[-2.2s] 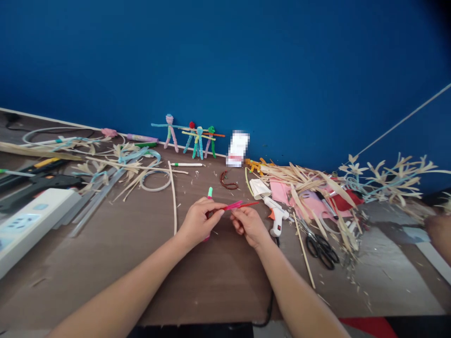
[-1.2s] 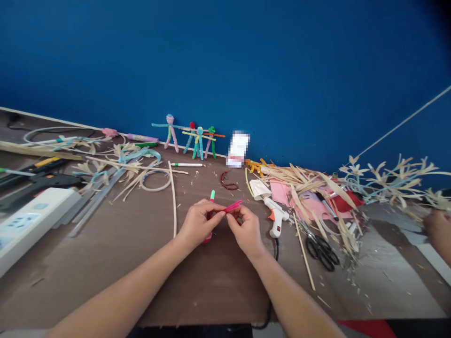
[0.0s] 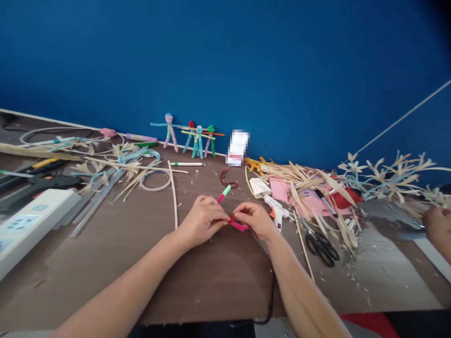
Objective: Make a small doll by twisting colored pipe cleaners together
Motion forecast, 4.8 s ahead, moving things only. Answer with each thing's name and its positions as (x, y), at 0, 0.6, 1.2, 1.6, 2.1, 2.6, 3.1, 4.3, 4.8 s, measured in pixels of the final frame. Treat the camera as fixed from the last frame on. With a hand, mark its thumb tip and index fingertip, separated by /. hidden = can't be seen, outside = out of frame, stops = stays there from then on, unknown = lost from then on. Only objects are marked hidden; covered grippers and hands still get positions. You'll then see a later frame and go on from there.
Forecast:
red and pink pipe cleaner doll with green tip: (230, 219) (223, 212) (224, 210) (222, 216) (224, 211) (224, 216) (229, 219) (224, 214) (223, 212)
left hand: (228, 220)/(231, 222) (219, 212)/(222, 212) (223, 212)/(227, 209) (219, 215)/(223, 216) (223, 213)/(227, 210) (220, 216)/(224, 216) (228, 221)/(229, 223) (223, 218)/(224, 220) (225, 213)/(220, 225)
right hand: (234, 215)/(234, 215) (229, 219)/(225, 220) (230, 216)/(228, 222) (230, 220)/(226, 225) (229, 215)/(227, 219) (231, 217)/(228, 220) (233, 212)/(233, 216) (237, 213)/(235, 214) (238, 212)/(232, 207)

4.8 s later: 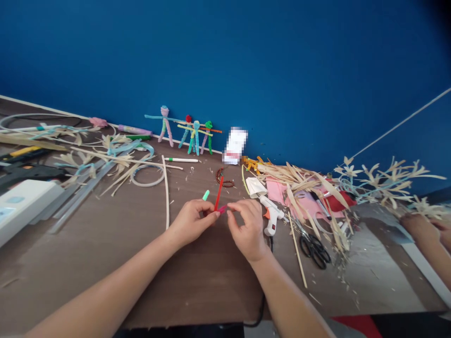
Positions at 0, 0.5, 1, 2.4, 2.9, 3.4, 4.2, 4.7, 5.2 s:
red and pink pipe cleaner doll with green tip: (216, 211) (219, 213) (219, 213) (219, 211) (218, 212) (219, 210) (217, 217) (224, 220) (221, 216)
left hand: (219, 212)/(214, 225) (222, 216)/(220, 218) (221, 216)/(218, 221) (219, 214)/(218, 220) (220, 215)/(222, 213) (215, 213)/(218, 213) (214, 218)/(215, 220) (219, 220)/(223, 221) (219, 218)/(221, 219)
right hand: (232, 212)/(227, 207) (231, 212)/(227, 211) (230, 212)/(226, 213) (224, 211)/(222, 212) (226, 209)/(226, 211) (228, 215)/(226, 200) (222, 220)/(222, 222) (227, 217)/(229, 226) (227, 210)/(229, 220)

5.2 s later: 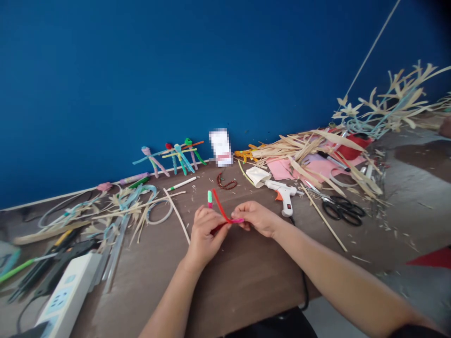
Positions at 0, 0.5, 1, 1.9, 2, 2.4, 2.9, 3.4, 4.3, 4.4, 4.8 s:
left hand: (228, 224)/(230, 225) (228, 224)/(230, 228) (225, 222)/(228, 223) (226, 221)/(228, 222) (223, 218)/(224, 218) (223, 221)/(226, 220) (226, 220)/(228, 220) (224, 222)/(227, 221) (222, 219)/(224, 217) (225, 222)/(227, 222) (229, 223)/(233, 222)
right hand: (231, 214)/(238, 222) (235, 209)/(236, 212) (234, 215)/(227, 217) (231, 215)/(233, 220) (231, 217)/(233, 224) (233, 220)/(233, 224) (231, 216)/(235, 222) (233, 221)/(232, 224) (231, 226)/(233, 231) (231, 221)/(233, 228) (232, 212)/(236, 218)

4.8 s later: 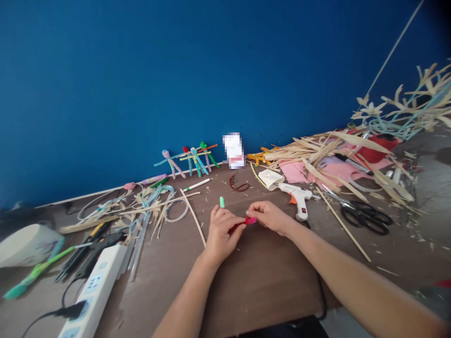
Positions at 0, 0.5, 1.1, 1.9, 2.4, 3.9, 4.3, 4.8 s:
red and pink pipe cleaner doll with green tip: (242, 223) (233, 215) (236, 217) (235, 212) (234, 216) (240, 222) (238, 219) (238, 219)
left hand: (243, 224)/(246, 223) (234, 217)/(237, 214) (236, 218)/(238, 216) (232, 216)/(235, 206) (236, 218)/(239, 217) (241, 225)/(242, 227) (240, 222)/(243, 221) (239, 221)/(242, 214)
right hand: (246, 213)/(249, 220) (243, 223)/(247, 228) (243, 228)/(244, 233) (245, 216)/(246, 224) (244, 224)/(244, 229) (248, 222)/(248, 225) (251, 209)/(252, 212) (248, 221)/(243, 220)

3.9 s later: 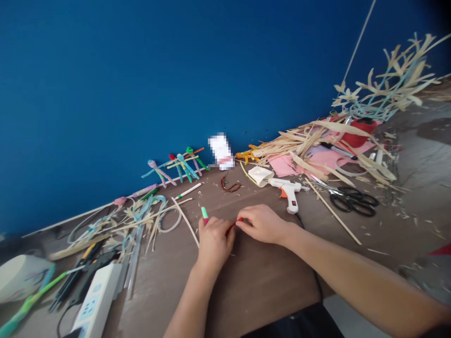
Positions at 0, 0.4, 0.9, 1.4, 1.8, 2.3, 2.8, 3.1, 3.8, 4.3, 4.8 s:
red and pink pipe cleaner doll with green tip: (232, 223) (230, 221) (230, 221) (230, 226) (225, 229) (227, 230) (231, 231) (229, 243) (227, 239) (222, 235) (234, 229)
left hand: (233, 226)/(235, 228) (232, 223)/(236, 222) (231, 223)/(233, 215) (235, 227)/(236, 223) (199, 214)/(204, 204) (203, 212)/(202, 208) (225, 221)/(226, 209) (232, 222)/(230, 214) (234, 221)/(236, 220) (227, 217)/(230, 218) (236, 231)/(241, 236)
right hand: (240, 223)/(240, 225) (241, 209)/(242, 212) (240, 222)/(235, 221) (239, 215)/(241, 219) (239, 211)/(241, 213) (239, 211)/(237, 211) (240, 208)/(241, 211) (236, 217)/(237, 219) (237, 217)/(238, 218) (238, 220)/(237, 222) (236, 221)/(239, 222)

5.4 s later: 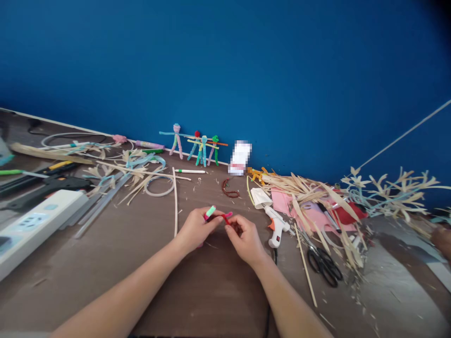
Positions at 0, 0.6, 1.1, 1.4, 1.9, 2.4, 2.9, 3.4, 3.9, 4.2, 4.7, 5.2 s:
red and pink pipe cleaner doll with green tip: (216, 217) (221, 229) (219, 224) (218, 223) (218, 218) (220, 220) (223, 229) (217, 216) stops
left hand: (223, 218)/(225, 216) (216, 229)/(224, 233) (230, 229)/(231, 232) (229, 227)/(230, 229) (226, 221)/(228, 218) (222, 222)/(227, 224) (220, 228)/(230, 229) (222, 219)/(226, 218) (225, 222)/(230, 220) (224, 220)/(228, 222) (227, 223)/(228, 223) (226, 221)/(230, 219)
right hand: (228, 226)/(225, 227) (230, 224)/(233, 230) (232, 220)/(233, 225) (232, 222)/(227, 221) (229, 226)/(227, 228) (226, 227)/(229, 227) (231, 221)/(233, 228) (230, 223)/(232, 219) (230, 223)/(231, 226) (229, 225)/(232, 229) (228, 226)/(228, 230) (229, 224)/(228, 224)

